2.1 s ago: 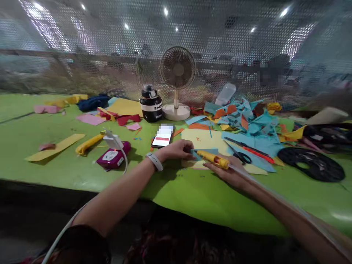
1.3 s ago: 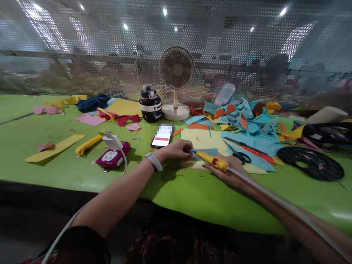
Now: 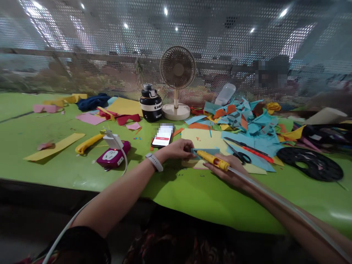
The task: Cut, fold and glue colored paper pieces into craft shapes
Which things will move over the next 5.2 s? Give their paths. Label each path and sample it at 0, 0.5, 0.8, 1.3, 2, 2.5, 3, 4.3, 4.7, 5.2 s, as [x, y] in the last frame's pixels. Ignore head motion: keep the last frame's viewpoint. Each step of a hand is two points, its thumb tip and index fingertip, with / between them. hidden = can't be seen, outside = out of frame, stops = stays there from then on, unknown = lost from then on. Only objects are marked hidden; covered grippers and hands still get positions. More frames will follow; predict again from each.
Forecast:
yellow hot glue gun: [215, 160] [214, 161] [214, 161] [214, 162] [249, 138] [292, 151] [282, 154] [297, 158] [304, 164] [290, 160]
right hand: [207, 164]/[217, 170] [206, 164]/[217, 169] [205, 165]/[217, 170] [205, 165]/[216, 170] [230, 145]/[244, 148] [284, 162]/[287, 159] [278, 164]/[272, 156] [288, 166]/[289, 160] [302, 161]/[300, 159] [284, 158]/[290, 160]

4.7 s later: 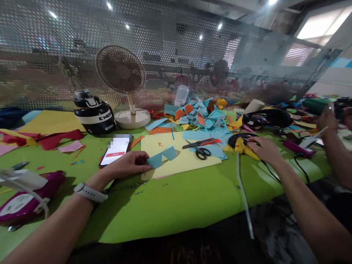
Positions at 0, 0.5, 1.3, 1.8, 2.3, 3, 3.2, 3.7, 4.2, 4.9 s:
yellow hot glue gun: [243, 147] [234, 146] [216, 149] [216, 149] [216, 149] [216, 149] [216, 149] [236, 143] [239, 146] [241, 148]
notched blue paper cutout: [162, 157] [161, 156] [161, 157] [156, 162] [156, 161] [161, 157] [162, 158] [163, 158] [162, 158] [157, 162]
right hand: [244, 143]/[244, 142] [234, 144]/[238, 144] [195, 130]/[194, 128] [156, 151]/[162, 144] [157, 147]/[160, 145] [188, 134]/[187, 129] [227, 137]/[232, 130] [231, 144]/[236, 143] unknown

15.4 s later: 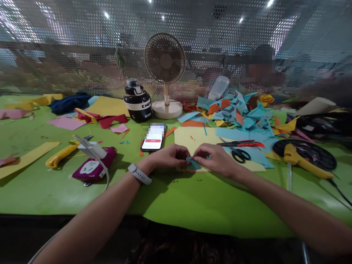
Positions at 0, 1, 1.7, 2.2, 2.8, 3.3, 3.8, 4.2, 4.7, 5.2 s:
right hand: [196, 158]/[195, 159] [195, 159]/[192, 161] [195, 160]/[193, 162] [195, 159]/[193, 161] [195, 160]/[192, 161] [194, 159]/[192, 160] [193, 160]/[192, 161] [196, 152]/[193, 148] [197, 150]/[198, 150] [194, 155]/[195, 155]

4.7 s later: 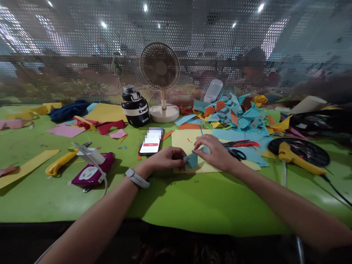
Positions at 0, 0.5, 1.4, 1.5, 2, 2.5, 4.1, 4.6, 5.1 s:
yellow hot glue gun: [297, 159] [297, 159] [297, 159] [297, 159] [297, 159] [297, 159] [300, 161] [303, 135] [220, 143]
notched blue paper cutout: [191, 159] [191, 160] [191, 162] [190, 162] [191, 158] [193, 153] [198, 148] [197, 147] [192, 143]
left hand: [189, 165]/[186, 164] [189, 164]/[188, 164] [191, 161]/[185, 164] [191, 161]/[184, 165] [187, 146]/[182, 159] [185, 144]/[186, 149] [188, 151]/[186, 139] [187, 150]/[185, 139] [187, 146]/[183, 136]
right hand: [193, 151]/[194, 152] [190, 157]/[191, 157] [192, 154]/[192, 154] [191, 154]/[191, 154] [193, 151]/[192, 151] [196, 147]/[193, 146] [308, 170]/[301, 164] [297, 148]/[296, 145] [212, 150]/[214, 160]

